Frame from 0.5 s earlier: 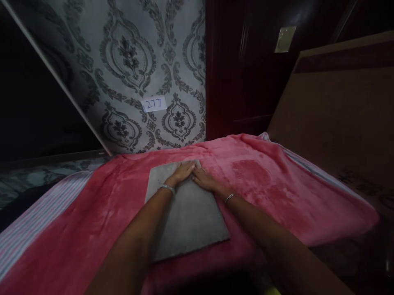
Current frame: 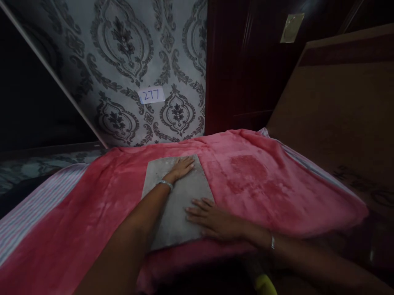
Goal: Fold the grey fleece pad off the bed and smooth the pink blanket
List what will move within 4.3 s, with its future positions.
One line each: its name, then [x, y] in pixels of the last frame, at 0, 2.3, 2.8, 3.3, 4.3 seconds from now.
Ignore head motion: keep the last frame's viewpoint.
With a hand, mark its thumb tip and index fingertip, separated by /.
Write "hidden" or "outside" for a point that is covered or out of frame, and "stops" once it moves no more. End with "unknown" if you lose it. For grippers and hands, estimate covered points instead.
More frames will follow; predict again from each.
grey fleece pad: [177, 201] [174, 211] [172, 207] [174, 204] [175, 205]
left hand: [193, 166]/[195, 161] [141, 220]/[144, 215] unknown
right hand: [200, 236]/[186, 218] [215, 207]/[210, 205] [209, 201]/[204, 201] [205, 184]/[200, 183] [203, 191]/[198, 187]

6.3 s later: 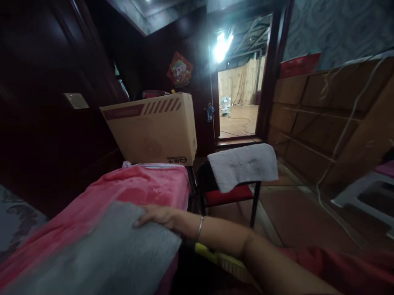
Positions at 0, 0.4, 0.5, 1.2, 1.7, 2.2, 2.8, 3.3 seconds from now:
grey fleece pad: [114, 252] [193, 179] [210, 164] [249, 161] [244, 162] [240, 163] stops
right hand: [131, 230]/[121, 223] [226, 159]/[213, 146] [243, 147]/[232, 136] [272, 147]/[265, 142] [268, 147]/[267, 142] [266, 147]/[264, 141] [257, 144]/[255, 130] [242, 155]/[238, 141]

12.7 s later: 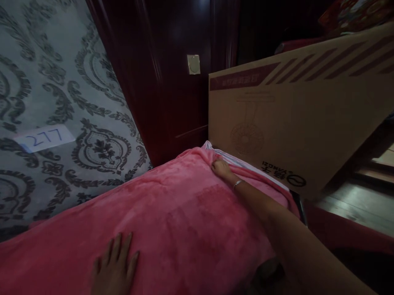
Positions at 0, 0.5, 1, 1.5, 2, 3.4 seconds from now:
pink blanket: [148, 234] [150, 226] [156, 228] [145, 259] [129, 286] outside
right hand: [212, 165]/[212, 166] [207, 152]/[210, 153] [214, 153]/[215, 153] [164, 227]/[158, 217] [167, 229]/[162, 217] [167, 227]/[165, 214]

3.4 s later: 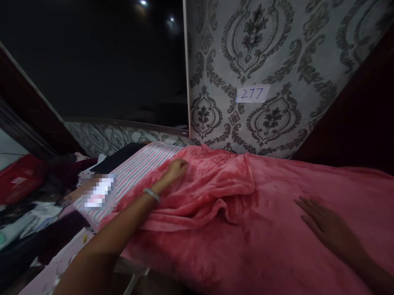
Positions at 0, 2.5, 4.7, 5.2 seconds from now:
pink blanket: [262, 225] [265, 228] [254, 212] [251, 221]
left hand: [185, 169]/[186, 170] [194, 156]/[194, 157] [184, 150]/[182, 147] [146, 202]/[150, 192]

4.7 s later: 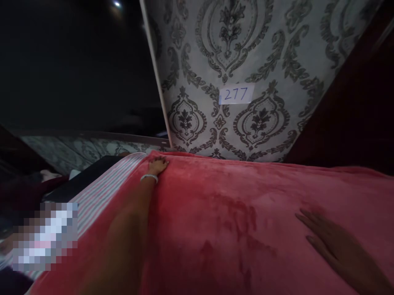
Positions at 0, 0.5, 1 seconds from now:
pink blanket: [252, 229] [251, 248] [262, 244]
left hand: [168, 162]/[166, 158] [115, 243]/[122, 224] [92, 237]/[95, 236]

